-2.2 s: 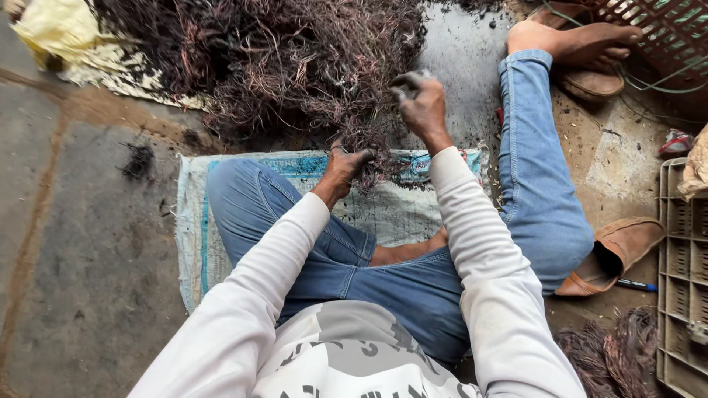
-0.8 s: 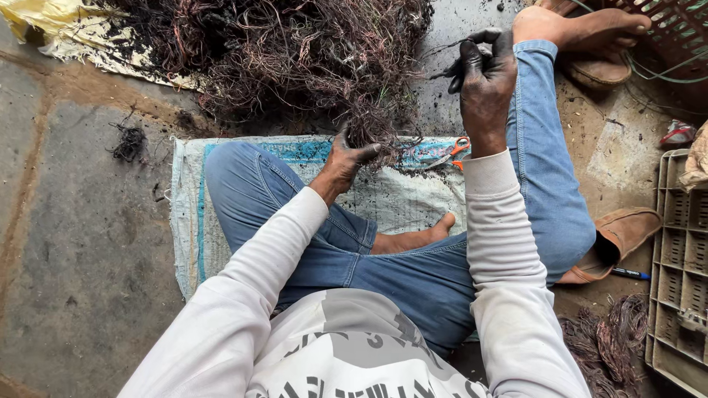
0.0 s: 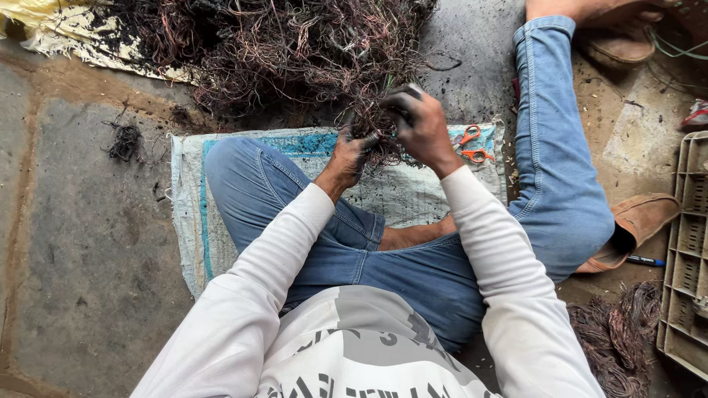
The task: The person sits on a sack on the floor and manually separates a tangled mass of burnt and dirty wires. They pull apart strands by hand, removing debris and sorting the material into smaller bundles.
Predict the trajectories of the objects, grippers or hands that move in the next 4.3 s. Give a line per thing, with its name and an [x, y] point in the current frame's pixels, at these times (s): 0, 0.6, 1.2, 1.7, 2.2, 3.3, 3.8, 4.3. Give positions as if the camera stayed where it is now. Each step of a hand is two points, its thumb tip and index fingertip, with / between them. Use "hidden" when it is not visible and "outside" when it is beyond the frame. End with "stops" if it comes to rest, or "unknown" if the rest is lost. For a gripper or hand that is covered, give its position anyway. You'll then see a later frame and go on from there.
small clump of burnt copper wire: [382, 135] [379, 128] [376, 132] [373, 134] [371, 134] [362, 132] [363, 122] [379, 128]
thin pale wire strand: hidden hidden [398, 96] [402, 111] [400, 117] [442, 161] hidden hidden
left hand: [376, 139]/[357, 113] [381, 136]/[366, 109] [374, 125]/[352, 109] [369, 119]/[354, 110] [368, 121]/[354, 112] [346, 109]/[352, 120] [357, 112]/[356, 108] [365, 129]/[354, 104]
right hand: [388, 112]/[384, 101] [389, 96]/[389, 96] [418, 102]/[423, 106] [424, 122]/[430, 117] [420, 127]/[423, 121] [457, 159]/[454, 153] [506, 59]/[514, 48] [452, 80]/[452, 72]

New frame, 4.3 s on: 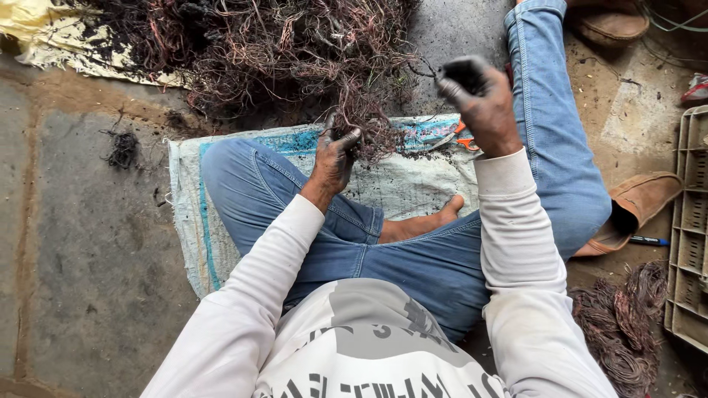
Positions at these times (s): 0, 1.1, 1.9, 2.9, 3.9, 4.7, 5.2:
small clump of burnt copper wire: [372, 130] [372, 105] [396, 92] outside [391, 96] [391, 101] [420, 94]
large tangled mass of burnt wires: [299, 53] [299, 53] [299, 53] outside [299, 48] stops
left hand: [358, 132]/[346, 108] [364, 123]/[361, 80] [349, 127]/[332, 94] [374, 36]/[348, 4] [367, 117]/[358, 105] [380, 124]/[388, 107] [355, 105]/[360, 98]
right hand: [441, 80]/[442, 72] [372, 156]/[385, 89] [415, 97]/[416, 78] [421, 37]/[430, 0] [443, 72]/[429, 62] [394, 151]/[410, 81] [428, 112]/[425, 94]

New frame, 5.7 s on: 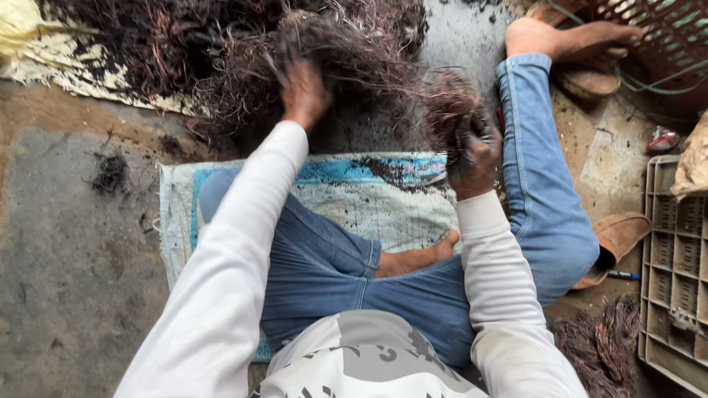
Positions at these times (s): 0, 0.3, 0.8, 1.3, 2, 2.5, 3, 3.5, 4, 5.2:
small clump of burnt copper wire: [451, 108] [475, 98] [471, 109] [361, 172] [378, 170] [391, 167] [385, 167] stops
large tangled mass of burnt wires: [315, 57] [347, 31] [308, 73] stops
left hand: [323, 86]/[312, 62] [304, 5]/outside [324, 143]/[323, 108] [371, 165]/[378, 141] [378, 172]/[375, 143] [378, 171]/[390, 141] [370, 170]/[386, 140] stops
right hand: [453, 129]/[460, 117] [484, 111]/[489, 91] [484, 131]/[486, 109] [358, 210]/[353, 180] [383, 75]/[383, 71] [411, 71]/[420, 56] [422, 69]/[425, 65] [405, 94]/[403, 91] [409, 70]/[408, 75] [381, 75]/[392, 73]

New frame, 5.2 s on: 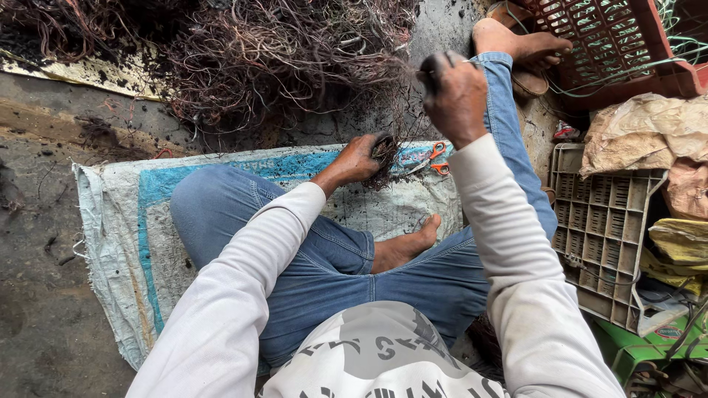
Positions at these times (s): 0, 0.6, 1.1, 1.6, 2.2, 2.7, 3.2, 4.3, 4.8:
small clump of burnt copper wire: [385, 157] [385, 158] [388, 156] [398, 159] stops
left hand: [375, 164]/[387, 131] [385, 161]/[391, 135] [392, 158]/[388, 131] [396, 163]/[391, 126] [400, 158]/[387, 112] [394, 159]/[393, 115] [387, 165]/[413, 120] [397, 157]/[402, 120] [406, 148]/[411, 121]
right hand: [418, 70]/[430, 69] [480, 88]/[476, 87] [433, 143]/[430, 129] [431, 148]/[429, 144] [427, 152]/[433, 139] [431, 148]/[429, 138] [429, 146]/[427, 142] [420, 142]/[419, 135] [417, 138]/[421, 130]

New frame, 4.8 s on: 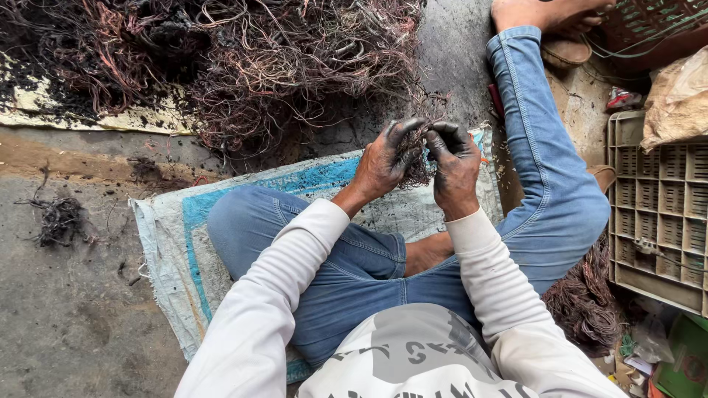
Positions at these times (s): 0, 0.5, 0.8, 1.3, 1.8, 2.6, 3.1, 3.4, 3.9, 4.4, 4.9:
small clump of burnt copper wire: [416, 157] [415, 161] [414, 161] [411, 161] [410, 165] [412, 165] [411, 164] [410, 166] stops
left hand: [419, 148]/[420, 120] [416, 149]/[415, 137] [413, 151]/[412, 127] [416, 150]/[412, 136] [410, 149]/[409, 139] [409, 154]/[411, 137] [411, 157]/[413, 144] [403, 158]/[408, 149] [404, 161]/[409, 150] [410, 160]/[406, 154] [412, 160]/[409, 150]
right hand: [430, 135]/[433, 127] [434, 131]/[435, 127] [423, 138]/[423, 131] [430, 136]/[431, 130] [413, 151]/[428, 129] [423, 144]/[435, 130] [420, 143]/[433, 126] [424, 140]/[432, 125] [419, 137]/[432, 114] [451, 111]/[451, 93] [420, 140]/[425, 134]

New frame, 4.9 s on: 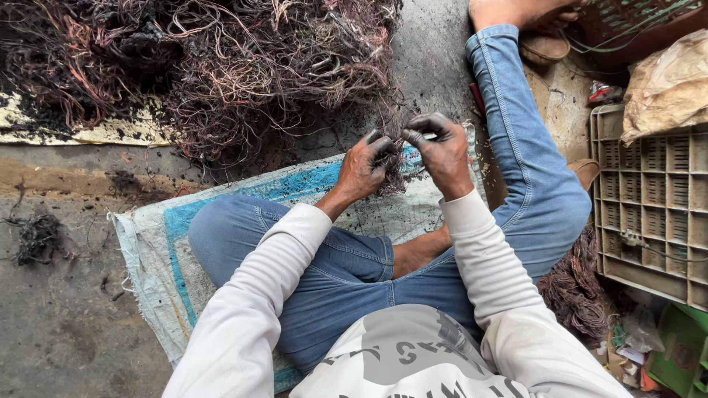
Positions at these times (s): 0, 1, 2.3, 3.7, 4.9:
left hand: [398, 156]/[395, 146] [395, 153]/[396, 140] [392, 165]/[392, 133] [382, 153]/[383, 152] [382, 157]/[384, 159]
right hand: [405, 136]/[410, 130] [406, 129]/[406, 106] [403, 175]/[401, 154] [368, 142]/[369, 134] [369, 153]/[372, 142]

